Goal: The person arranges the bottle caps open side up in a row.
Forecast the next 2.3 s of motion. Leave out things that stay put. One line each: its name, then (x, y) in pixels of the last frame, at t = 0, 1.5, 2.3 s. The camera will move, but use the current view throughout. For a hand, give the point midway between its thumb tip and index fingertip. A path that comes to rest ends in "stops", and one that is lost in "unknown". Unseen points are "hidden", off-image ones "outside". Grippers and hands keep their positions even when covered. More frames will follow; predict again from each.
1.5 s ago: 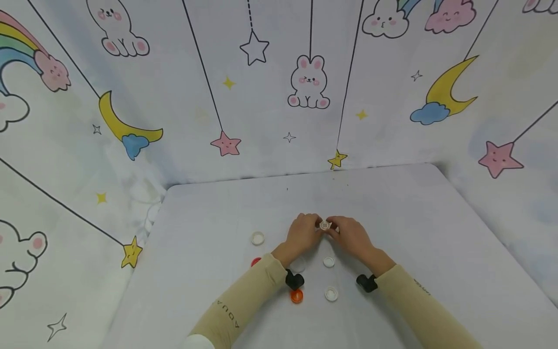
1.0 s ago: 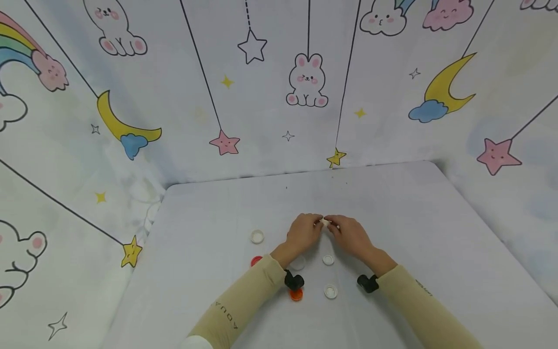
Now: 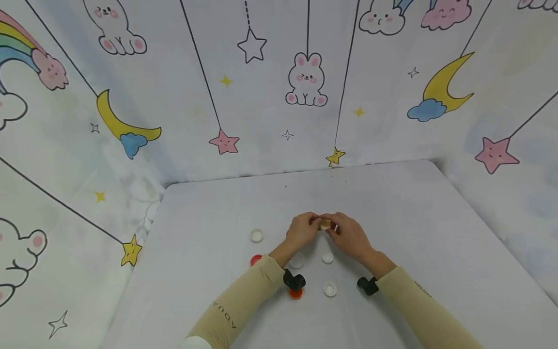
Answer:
left hand: (324, 220) (325, 226) (325, 232)

